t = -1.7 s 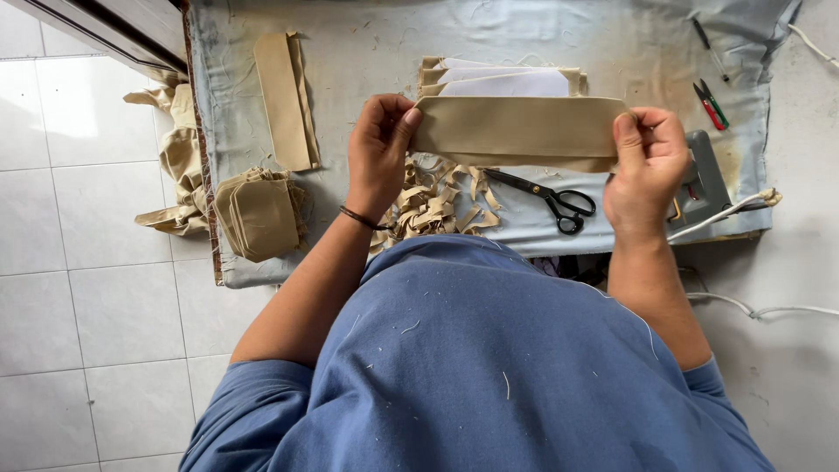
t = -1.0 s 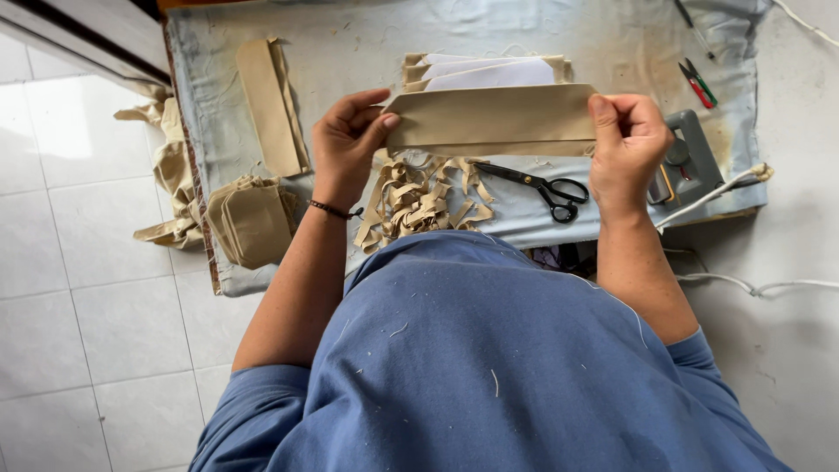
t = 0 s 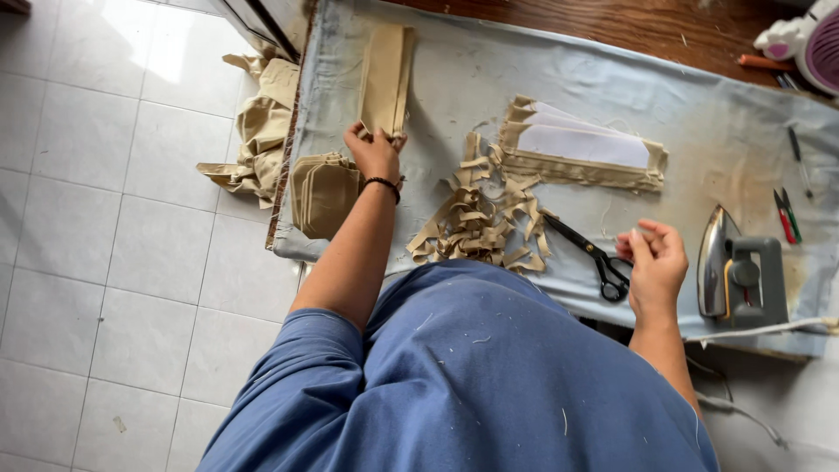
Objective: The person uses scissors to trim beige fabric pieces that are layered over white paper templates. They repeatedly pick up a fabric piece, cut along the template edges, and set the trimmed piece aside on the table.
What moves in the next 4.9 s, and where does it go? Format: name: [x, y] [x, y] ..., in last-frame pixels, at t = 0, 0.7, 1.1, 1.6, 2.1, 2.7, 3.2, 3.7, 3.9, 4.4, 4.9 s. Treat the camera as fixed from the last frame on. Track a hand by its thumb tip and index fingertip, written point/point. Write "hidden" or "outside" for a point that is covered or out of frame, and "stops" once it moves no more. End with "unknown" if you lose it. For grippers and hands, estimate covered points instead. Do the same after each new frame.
black tailor scissors: [591, 250] [593, 254] [601, 262] [624, 259] [624, 259] [600, 266] [595, 253] stops
beige fabric cuff with white lining: [583, 152] [583, 152] [594, 150] [610, 147] [572, 185] [555, 173] [554, 171] [554, 172] [555, 172] [560, 182] [563, 188]
left hand: [379, 131]/[364, 125] [508, 147]/[514, 140] [535, 150]/[530, 131] [567, 154]/[555, 155] [549, 189]/[547, 158] [570, 178]/[562, 153] [573, 178]/[558, 158] [574, 178]/[561, 159] [572, 176]/[559, 158] [584, 185]/[569, 171] [589, 196]/[576, 181]
right hand: [636, 232]/[641, 227] [600, 271]/[609, 265] [608, 290]/[613, 278] [598, 211]/[584, 217] [580, 185]/[593, 175] [603, 303]/[615, 280] [574, 300]/[581, 282] [570, 281]/[587, 283] stops

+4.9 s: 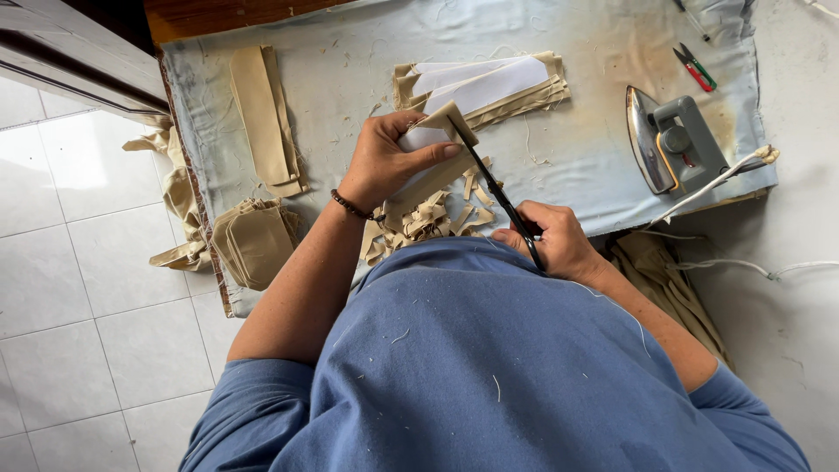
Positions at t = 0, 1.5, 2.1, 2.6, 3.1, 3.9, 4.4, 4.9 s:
black tailor scissors: [499, 195] [547, 128] [576, 185] [505, 191] [506, 194] [522, 205] stops
beige fabric cuff with white lining: [422, 157] [453, 201] [458, 151] [431, 151] [436, 158] [424, 188] [425, 190] [433, 196]
left hand: [460, 150]/[443, 140] [498, 184]/[497, 173] [402, 124]/[389, 115] [445, 125]/[425, 124] [452, 129]/[435, 131] [455, 164]/[440, 157] [456, 169]/[444, 160] [466, 184]/[452, 173]
right hand: [494, 230]/[515, 231] [489, 192]/[514, 183] [529, 217]/[543, 215] [498, 235]/[518, 222] [498, 228]/[520, 229] [522, 241]/[543, 226] [522, 234]/[548, 233] [518, 237]/[547, 237]

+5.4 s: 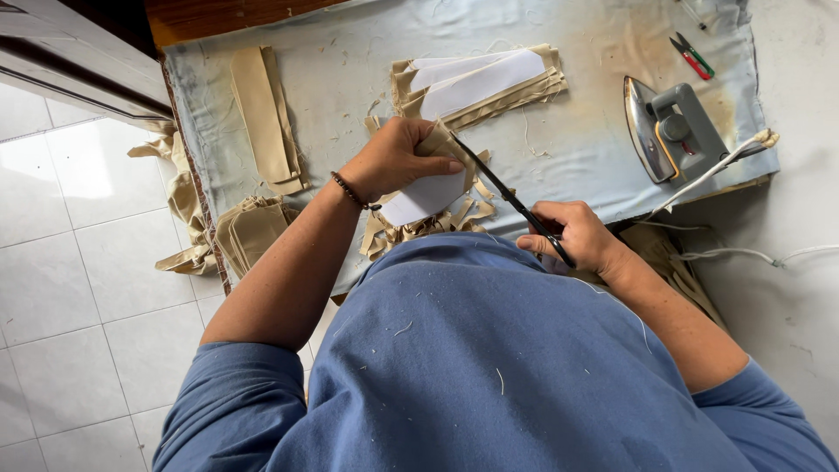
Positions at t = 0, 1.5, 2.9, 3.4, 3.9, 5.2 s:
black tailor scissors: [509, 197] [554, 123] stops
beige fabric cuff with white lining: [430, 185] [467, 148] [458, 173] [464, 188] [469, 157] [450, 175]
left hand: [463, 168]/[451, 159] [459, 139]/[454, 120] [449, 125]/[459, 113] [462, 131]/[466, 127] [482, 98]/[478, 104] [457, 133]/[452, 142]
right hand: [515, 240]/[535, 234] [495, 124]/[496, 112] [489, 140]/[469, 116] [483, 135]/[501, 98] [514, 108]/[523, 86] [477, 128]/[457, 123]

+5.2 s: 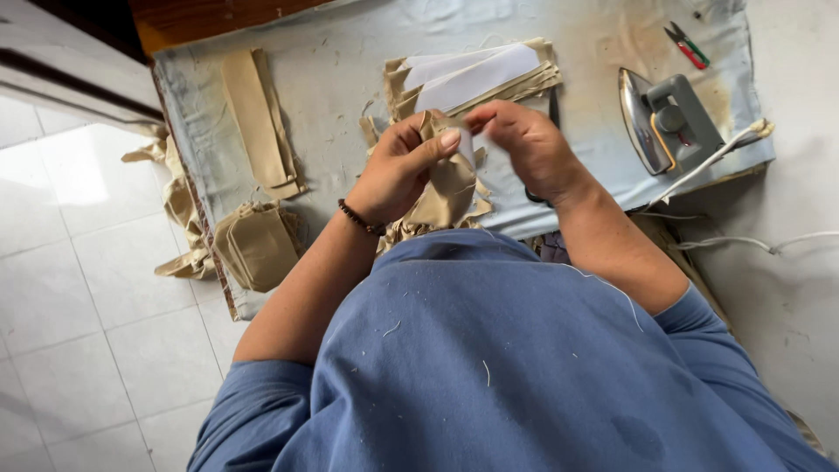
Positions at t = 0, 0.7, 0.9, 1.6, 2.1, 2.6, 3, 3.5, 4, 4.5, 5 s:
beige fabric cuff with white lining: [447, 177] [478, 94] [485, 91] [482, 105] [498, 135] [497, 167] [535, 144] [566, 163] [570, 169] [577, 162] [595, 149]
left hand: [453, 135]/[448, 143] [460, 140]/[448, 127] [448, 110]/[428, 119] [477, 143]/[465, 125] [508, 180]/[482, 172] [490, 112]/[488, 118] [514, 135]/[513, 136] [532, 140]/[540, 137] [536, 131]/[541, 100] [505, 115]/[508, 111] [495, 108]/[499, 105]
right hand: [473, 129]/[453, 124] [465, 147]/[490, 140] [461, 154]/[472, 160] [508, 107]/[511, 119] [542, 89]/[539, 98] [500, 143]/[514, 138] [561, 126]/[551, 130] [582, 157]/[594, 122] [619, 164]/[615, 165] [671, 171]/[685, 162] [697, 161]/[695, 165]

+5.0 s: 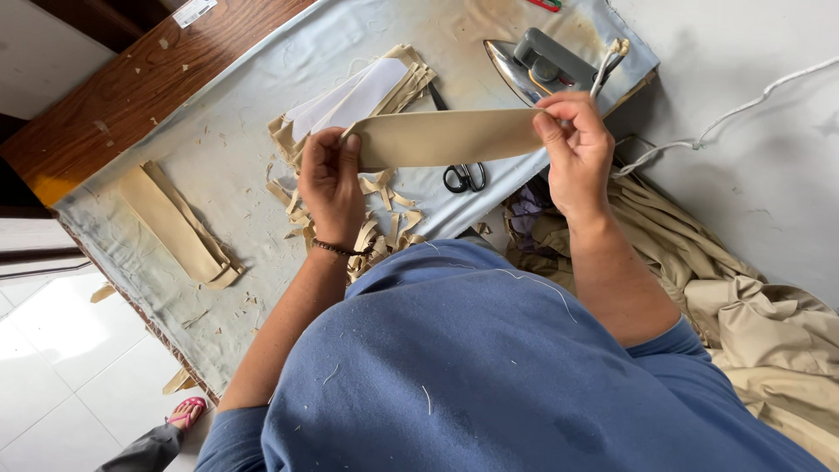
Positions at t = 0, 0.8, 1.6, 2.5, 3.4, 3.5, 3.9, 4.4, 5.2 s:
black tailor scissors: [460, 168] [460, 168] [460, 168] [460, 168] [460, 168] [460, 168] [460, 168] [460, 168] [451, 137]
beige fabric cuff with white lining: [446, 138] [445, 168] [393, 158] [414, 151] [368, 158] [356, 167] [311, 194] [158, 199] [158, 229]
left hand: [342, 138]/[344, 133] [434, 163]/[435, 164] [353, 126]/[366, 132] [404, 125]/[399, 130] [273, 190]/[279, 188] [260, 201]/[263, 196] [218, 234]/[218, 233] [138, 266]/[138, 265] [217, 219]/[200, 216]
right hand: [537, 112]/[541, 115] [454, 160]/[469, 143] [477, 123]/[474, 146] [433, 145]/[438, 91] [412, 97]/[427, 98] [401, 104]/[416, 109] [342, 141]/[347, 141] [290, 135]/[282, 118] [456, 171]/[461, 162]

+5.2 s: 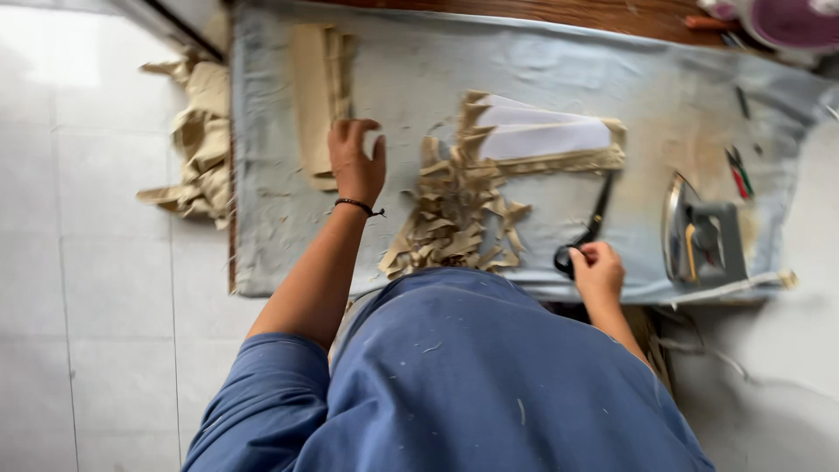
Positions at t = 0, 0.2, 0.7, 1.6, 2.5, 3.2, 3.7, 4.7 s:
black tailor scissors: [594, 226] [590, 230] [591, 267] [602, 262] [642, 203] [579, 270] [584, 277] [585, 278]
beige fabric cuff with white lining: [545, 142] [545, 142] [545, 142] [533, 139] [529, 204] [518, 205] [513, 208] [522, 213]
left hand: [377, 142]/[372, 131] [497, 128]/[502, 123] [499, 149]/[516, 121] [484, 145]/[490, 129] [531, 227]/[526, 204] [554, 218]/[550, 205] [550, 204]/[545, 194] [560, 216]/[553, 207]
right hand: [572, 252]/[583, 249] [565, 259]/[585, 256] [567, 277]/[580, 285] [566, 273]/[575, 288] [565, 209]/[595, 218] [558, 316]/[566, 296] [566, 318]/[581, 305] [567, 311]/[586, 315]

